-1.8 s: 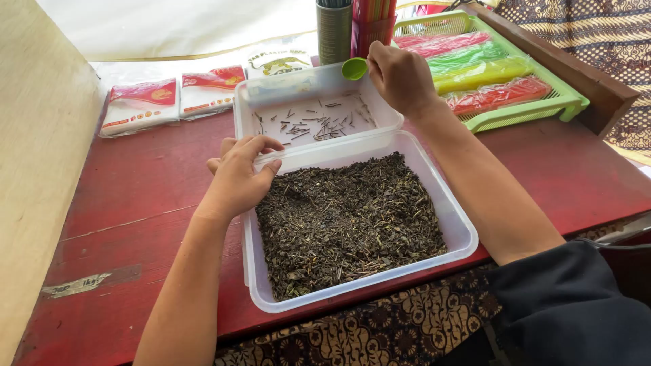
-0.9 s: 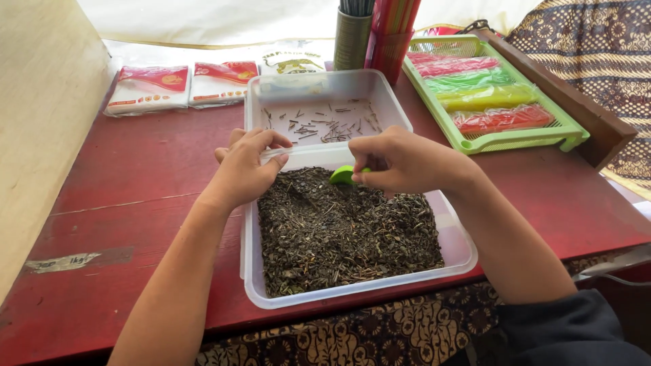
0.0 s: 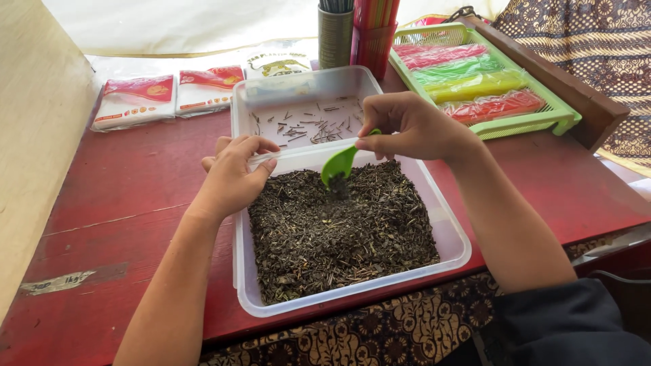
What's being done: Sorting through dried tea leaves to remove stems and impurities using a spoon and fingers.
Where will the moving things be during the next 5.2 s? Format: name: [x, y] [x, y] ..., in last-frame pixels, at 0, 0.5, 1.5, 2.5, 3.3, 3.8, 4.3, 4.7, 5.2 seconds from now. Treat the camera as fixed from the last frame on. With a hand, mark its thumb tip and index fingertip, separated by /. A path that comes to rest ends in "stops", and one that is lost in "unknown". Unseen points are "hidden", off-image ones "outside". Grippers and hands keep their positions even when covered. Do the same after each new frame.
green plastic spoon: [344, 161] [317, 168] [335, 203] [334, 180] [336, 160] [364, 169] [423, 189] [396, 203] [368, 189]
left hand: [275, 164]/[279, 152] [275, 164]/[279, 153] [276, 162]/[279, 149] [296, 162]/[304, 153] [307, 187]/[304, 152] [295, 163]/[295, 151] [297, 162]/[298, 159] stops
right hand: [360, 148]/[362, 138] [337, 177]/[349, 178] [340, 198]/[339, 202] [337, 161]/[335, 163] [342, 137]/[339, 136] [363, 162]/[359, 152] [395, 143]/[400, 157] [368, 178]/[379, 182] [366, 171]/[365, 169]

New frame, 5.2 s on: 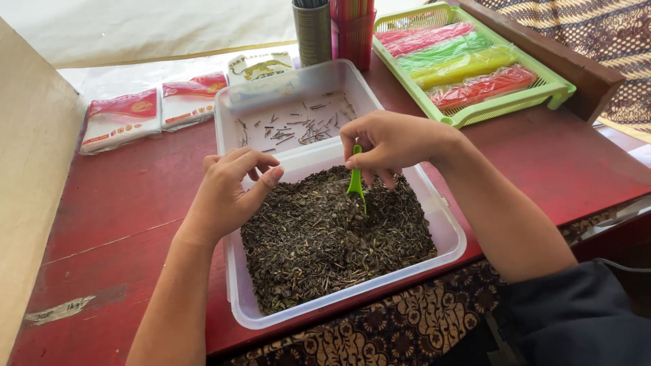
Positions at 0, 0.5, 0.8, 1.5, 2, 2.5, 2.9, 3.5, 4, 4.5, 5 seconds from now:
green plastic spoon: [355, 187] [344, 204] [357, 206] [339, 216] [336, 217] [332, 213] [332, 211] [331, 205] [327, 186] [324, 177] [321, 180]
left hand: [281, 171]/[279, 166] [281, 171]/[278, 168] [280, 174]/[277, 170] [282, 173]/[281, 171] [281, 173]/[280, 171] [281, 170]/[280, 172] [281, 170]/[278, 173] [278, 167]/[279, 174] [304, 219]/[305, 173] [301, 209]/[297, 185] [304, 208]/[300, 176]
right hand: [351, 169]/[350, 167] [340, 193]/[339, 194] [373, 199]/[359, 195] [350, 218]/[351, 212] [347, 217]/[348, 210] [345, 213]/[347, 206] [345, 211]/[345, 203] [348, 197]/[349, 189] [340, 186]/[343, 176] [335, 177]/[339, 169] [331, 180]/[337, 171]

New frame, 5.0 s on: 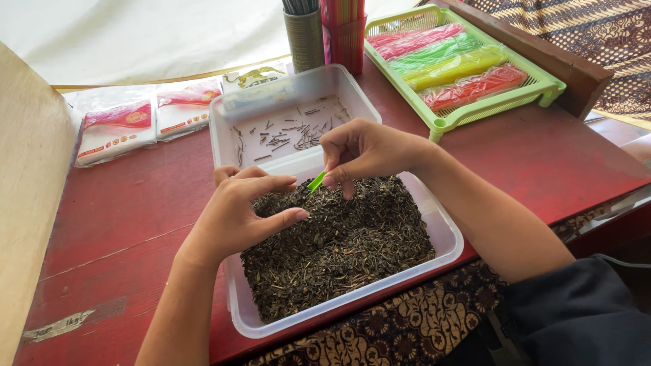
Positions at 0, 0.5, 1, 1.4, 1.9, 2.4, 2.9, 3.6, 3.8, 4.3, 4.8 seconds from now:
green plastic spoon: [315, 185] [325, 184] [387, 174] [331, 208] [333, 197] [360, 152] [367, 157] [333, 203] [334, 210] [330, 216] [328, 224]
left hand: [300, 214]/[295, 182] [289, 198]/[292, 169] [284, 190]/[288, 170] [286, 190]/[287, 176] [282, 187]/[288, 178] [279, 185]/[287, 178] [281, 184]/[286, 179] [286, 194]/[290, 184] [290, 203]/[296, 185] [289, 200]/[296, 184] [286, 196]/[294, 185]
right hand: [326, 184]/[331, 176] [344, 172]/[349, 163] [400, 155]/[401, 147] [340, 202]/[341, 192] [343, 192]/[342, 182] [362, 137]/[357, 134] [361, 137]/[359, 135] [339, 196]/[334, 189] [344, 207]/[338, 199] [340, 217]/[337, 210] [343, 228]/[340, 223]

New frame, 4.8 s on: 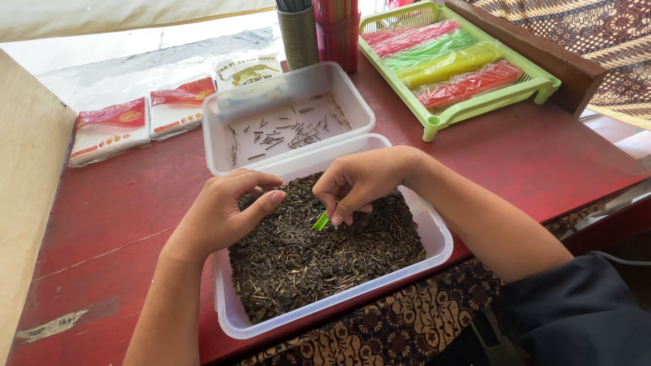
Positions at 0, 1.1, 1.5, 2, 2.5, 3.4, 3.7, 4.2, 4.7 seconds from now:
green plastic spoon: [320, 223] [313, 216] [310, 217] [313, 222] [314, 222] [316, 218] [314, 215] [311, 211] [310, 200]
left hand: [278, 195]/[286, 184] [278, 191]/[285, 184] [274, 187]/[282, 183] [274, 187]/[280, 185] [274, 186]/[280, 183] [275, 186]/[281, 183] [273, 183]/[282, 182] [261, 182]/[279, 187] [279, 200]/[283, 191]
right hand: [335, 226]/[332, 221] [330, 220]/[317, 209] [322, 209]/[321, 205] [327, 216]/[329, 209] [327, 217]/[329, 213] [331, 211]/[332, 209] [332, 205]/[331, 204] [337, 192]/[337, 193] [337, 185]/[336, 184]

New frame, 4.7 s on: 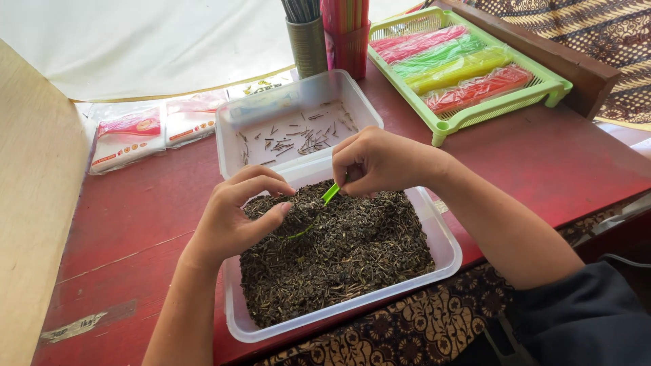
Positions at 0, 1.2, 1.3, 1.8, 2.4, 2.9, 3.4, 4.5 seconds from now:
thin dried tea stem: hidden [296, 200] [294, 198] [280, 189] hidden hidden hidden hidden
left hand: [289, 205]/[293, 196] [292, 201]/[293, 200] [291, 198]/[291, 199] [277, 181]/[275, 182] [283, 189]/[284, 182] [308, 221]/[301, 186] [307, 220]/[302, 189] [303, 225]/[302, 195]
right hand: [346, 189]/[345, 189] [344, 187]/[343, 187] [343, 186]/[344, 186] [344, 187]/[344, 187] [341, 186]/[345, 186] [332, 191]/[334, 190] stops

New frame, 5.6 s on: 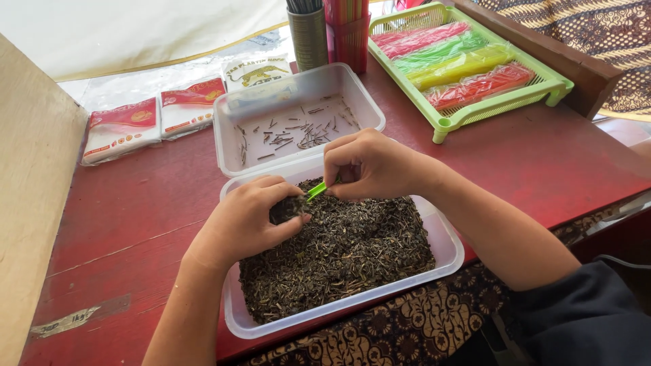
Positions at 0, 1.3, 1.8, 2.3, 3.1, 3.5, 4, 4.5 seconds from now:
green plastic spoon: [310, 196] [308, 199] [307, 193] [307, 192] [311, 187] [329, 177] [333, 173] [334, 180]
left hand: [301, 222]/[301, 198] [300, 223]/[302, 195] [296, 217]/[303, 194] [297, 215]/[299, 200] [306, 219]/[293, 204] [300, 217]/[305, 205] [296, 208]/[302, 201] [303, 214]/[305, 202]
right hand: [333, 188]/[336, 188] [336, 187]/[337, 187] [326, 174]/[328, 166] [323, 168]/[324, 157] [331, 153]/[332, 145] [346, 133]/[344, 126] [345, 130]/[346, 124] [334, 143]/[349, 140]

